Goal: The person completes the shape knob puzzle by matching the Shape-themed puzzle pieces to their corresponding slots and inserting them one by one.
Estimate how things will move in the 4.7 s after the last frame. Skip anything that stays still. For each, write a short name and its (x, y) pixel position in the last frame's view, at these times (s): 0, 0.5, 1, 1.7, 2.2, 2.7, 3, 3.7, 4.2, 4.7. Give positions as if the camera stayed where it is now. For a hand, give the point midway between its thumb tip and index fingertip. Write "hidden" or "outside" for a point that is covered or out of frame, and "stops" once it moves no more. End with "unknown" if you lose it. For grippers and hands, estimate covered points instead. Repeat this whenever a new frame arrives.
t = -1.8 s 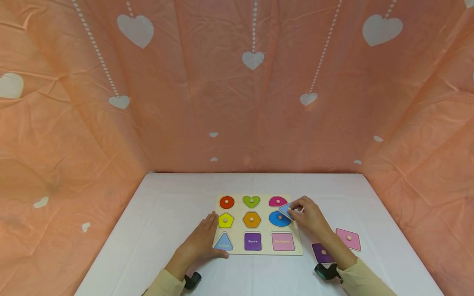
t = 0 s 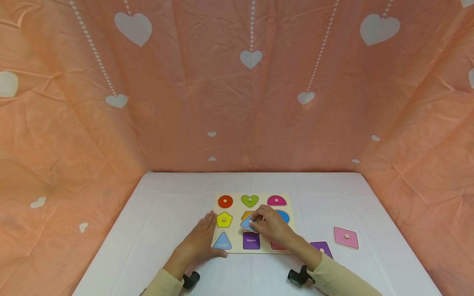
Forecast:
light blue triangle puzzle piece: (250, 223) (238, 229) (230, 234) (224, 239) stops
right hand: (247, 224) (234, 230) (227, 235) (222, 240) (219, 240) (218, 241) (218, 242) (219, 242) (228, 241) (241, 235)

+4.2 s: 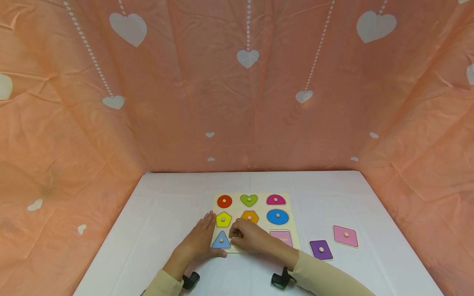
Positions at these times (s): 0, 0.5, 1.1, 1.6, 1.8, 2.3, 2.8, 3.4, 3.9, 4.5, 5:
right hand: (228, 241) (240, 235) (256, 228) (270, 226) (276, 225) (291, 224) (302, 231) (310, 242) (313, 246) (316, 250) (317, 249)

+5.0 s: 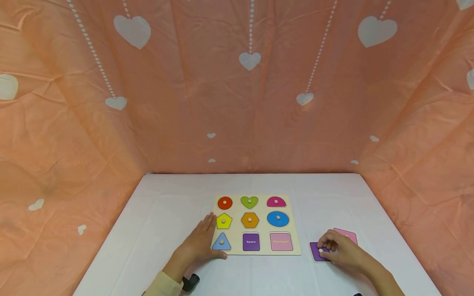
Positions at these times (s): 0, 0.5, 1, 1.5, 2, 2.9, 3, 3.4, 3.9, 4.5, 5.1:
purple square puzzle piece: (321, 252) (315, 244) (305, 235) (291, 229) (279, 229) (264, 231) (263, 231) (258, 236) (253, 239) stops
right hand: (317, 251) (311, 245) (301, 235) (287, 231) (276, 231) (260, 233) (259, 234) (254, 237) (248, 242) stops

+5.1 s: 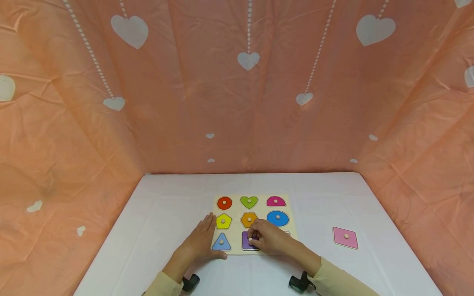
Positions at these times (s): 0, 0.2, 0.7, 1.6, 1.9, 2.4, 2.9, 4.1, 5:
pink rectangle puzzle piece: (345, 238) (345, 238) (345, 238) (345, 238) (345, 238) (345, 238) hidden (345, 237) (336, 233)
right hand: (246, 243) (246, 243) (246, 243) (274, 231) (284, 229) (307, 225) (324, 226) (342, 237) (333, 233)

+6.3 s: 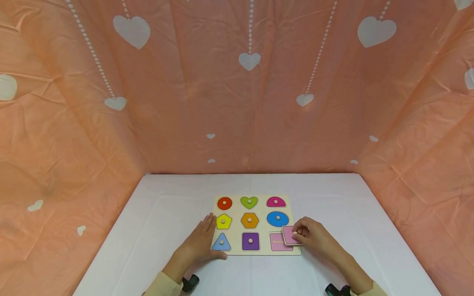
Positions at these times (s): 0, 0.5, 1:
pink rectangle puzzle piece: (293, 235) (285, 239) (281, 240)
right hand: (290, 236) (282, 238) (277, 240)

